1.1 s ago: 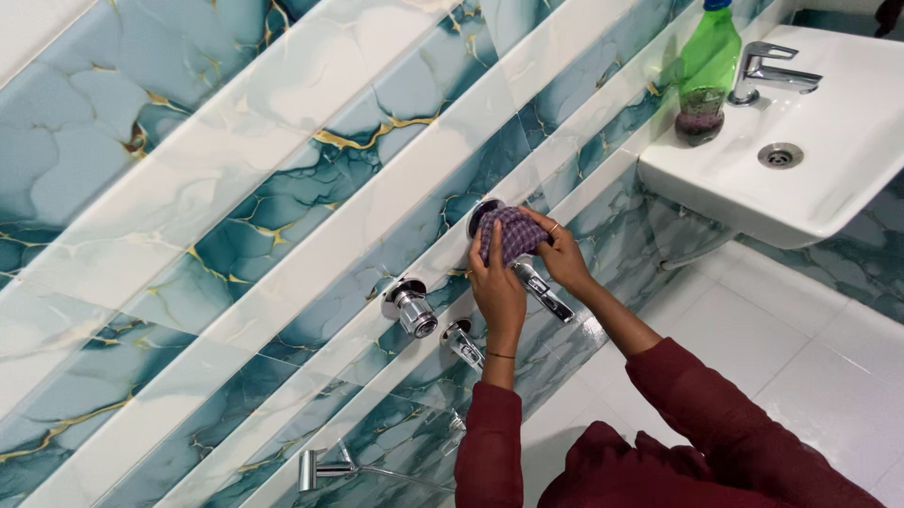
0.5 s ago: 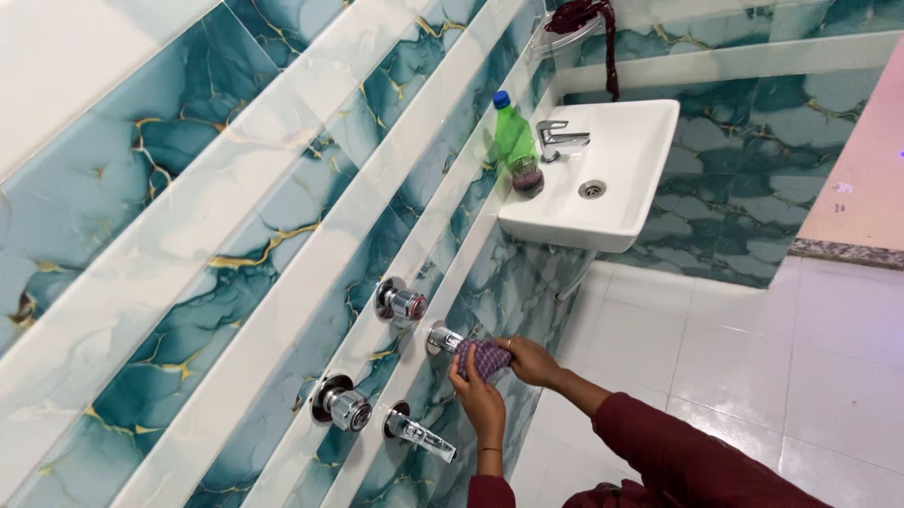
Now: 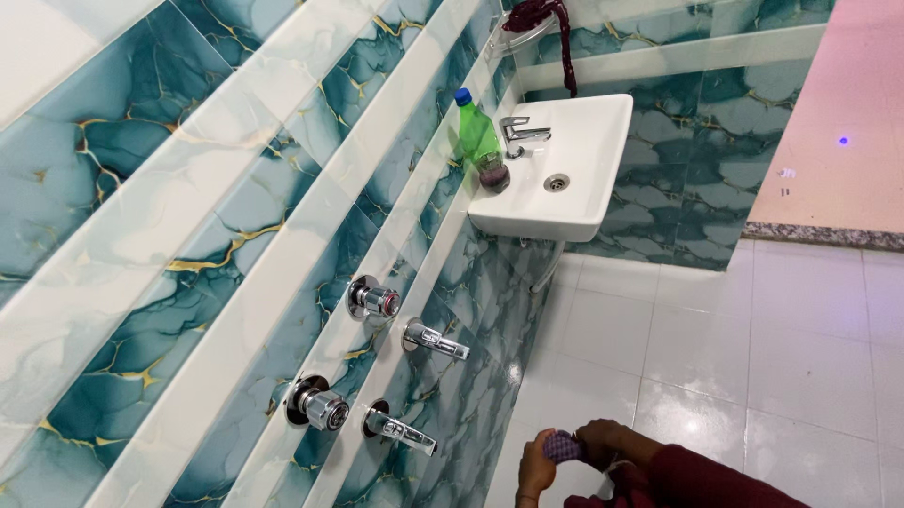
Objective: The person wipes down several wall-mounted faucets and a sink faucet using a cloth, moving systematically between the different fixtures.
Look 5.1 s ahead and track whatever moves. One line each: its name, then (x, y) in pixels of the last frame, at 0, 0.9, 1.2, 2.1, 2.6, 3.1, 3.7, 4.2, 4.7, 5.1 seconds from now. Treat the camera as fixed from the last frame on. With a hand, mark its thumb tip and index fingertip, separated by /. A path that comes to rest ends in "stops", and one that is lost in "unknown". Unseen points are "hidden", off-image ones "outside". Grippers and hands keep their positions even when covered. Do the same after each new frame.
purple checkered cloth: (562, 447) (609, 224) (592, 167) (538, 101) (533, 114) (559, 94) (487, 100) (534, 100) (534, 104) (540, 110)
left hand: (551, 453)/(556, 422) (617, 233)/(584, 219) (585, 191)/(568, 171) (547, 127)/(522, 108) (536, 125)/(509, 114) (565, 110)/(537, 96) (500, 107)/(474, 100) (556, 110)/(529, 113) (544, 114)/(514, 106) (551, 118)/(522, 109)
right hand: (577, 463)/(576, 448) (632, 226)/(611, 212) (612, 168)/(592, 155) (557, 94)/(520, 88) (541, 113)/(509, 115) (567, 101)/(536, 94) (503, 101)/(477, 103) (545, 96)/(526, 100) (538, 113)/(516, 109) (552, 117)/(527, 117)

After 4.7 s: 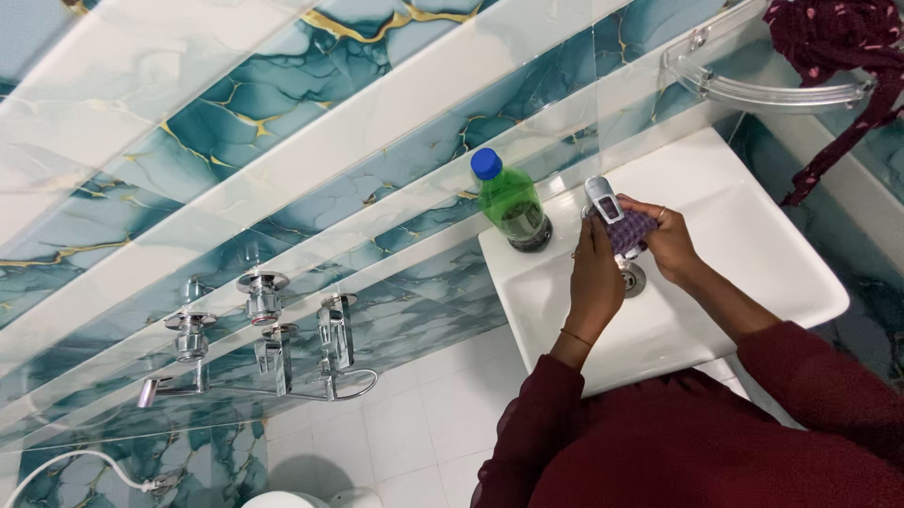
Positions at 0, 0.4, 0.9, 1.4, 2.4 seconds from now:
purple checkered cloth: (630, 231) (631, 242) (649, 278) (597, 219) (629, 426)
left hand: (608, 264)/(592, 220) (611, 276)/(596, 232) (638, 311)/(613, 258) (601, 241)/(581, 209) (631, 391)/(626, 363)
right hand: (635, 236)/(618, 206) (646, 253)/(625, 221) (671, 287)/(646, 250) (596, 184)/(573, 185) (616, 352)/(606, 350)

